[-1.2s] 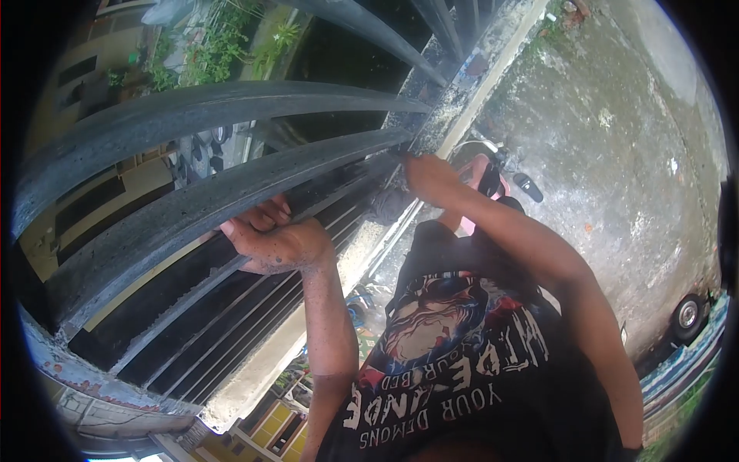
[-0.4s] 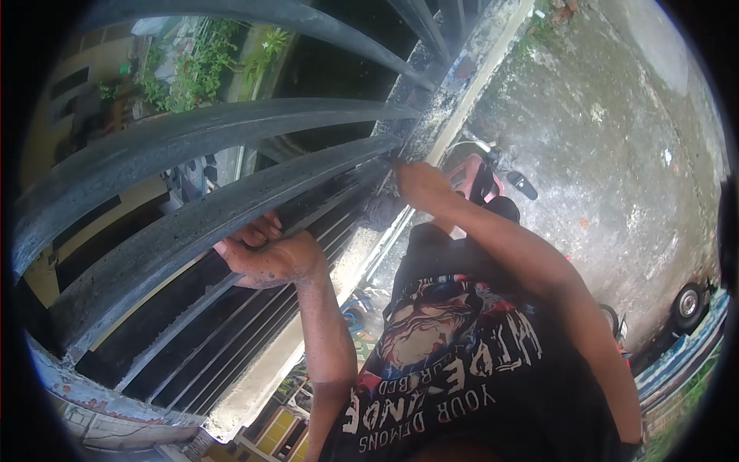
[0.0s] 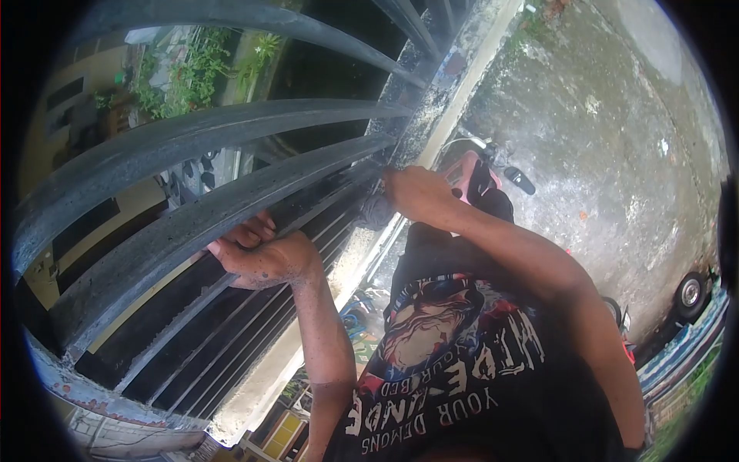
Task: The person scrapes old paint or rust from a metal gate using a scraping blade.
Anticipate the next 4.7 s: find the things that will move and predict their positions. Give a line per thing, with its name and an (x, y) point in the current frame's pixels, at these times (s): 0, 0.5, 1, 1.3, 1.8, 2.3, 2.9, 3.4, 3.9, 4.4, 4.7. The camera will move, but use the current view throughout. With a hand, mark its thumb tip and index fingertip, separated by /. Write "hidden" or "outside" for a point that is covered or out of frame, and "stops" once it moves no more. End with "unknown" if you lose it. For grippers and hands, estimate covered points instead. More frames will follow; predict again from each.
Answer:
thin metal scraping blade: (380, 172) (378, 173) (374, 171) (394, 162) (386, 173) (341, 199) (339, 198) (345, 189) (334, 195) (341, 186) (335, 191)
right hand: (392, 187)/(391, 180) (399, 190)/(395, 178) (397, 193)/(394, 182) (408, 181)/(407, 170) (405, 194)/(405, 184) (373, 213)/(376, 204) (371, 217)/(374, 206) (374, 210)/(375, 197) (370, 218)/(366, 202) (368, 206)/(364, 192) (366, 212)/(364, 197)

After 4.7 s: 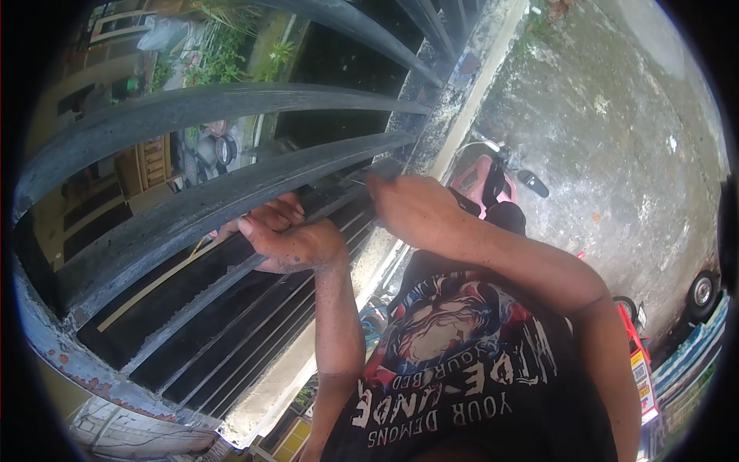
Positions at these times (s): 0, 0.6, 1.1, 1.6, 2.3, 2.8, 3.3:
thin metal scraping blade: (360, 182) (360, 183) (387, 168) (405, 162) (371, 177) (397, 163) (364, 187)
right hand: (391, 203)/(388, 189) (386, 202)/(386, 192) (403, 187)/(399, 176) (427, 178)/(425, 167) (391, 193)/(393, 184) (413, 180)/(409, 166) (395, 203)/(397, 195)

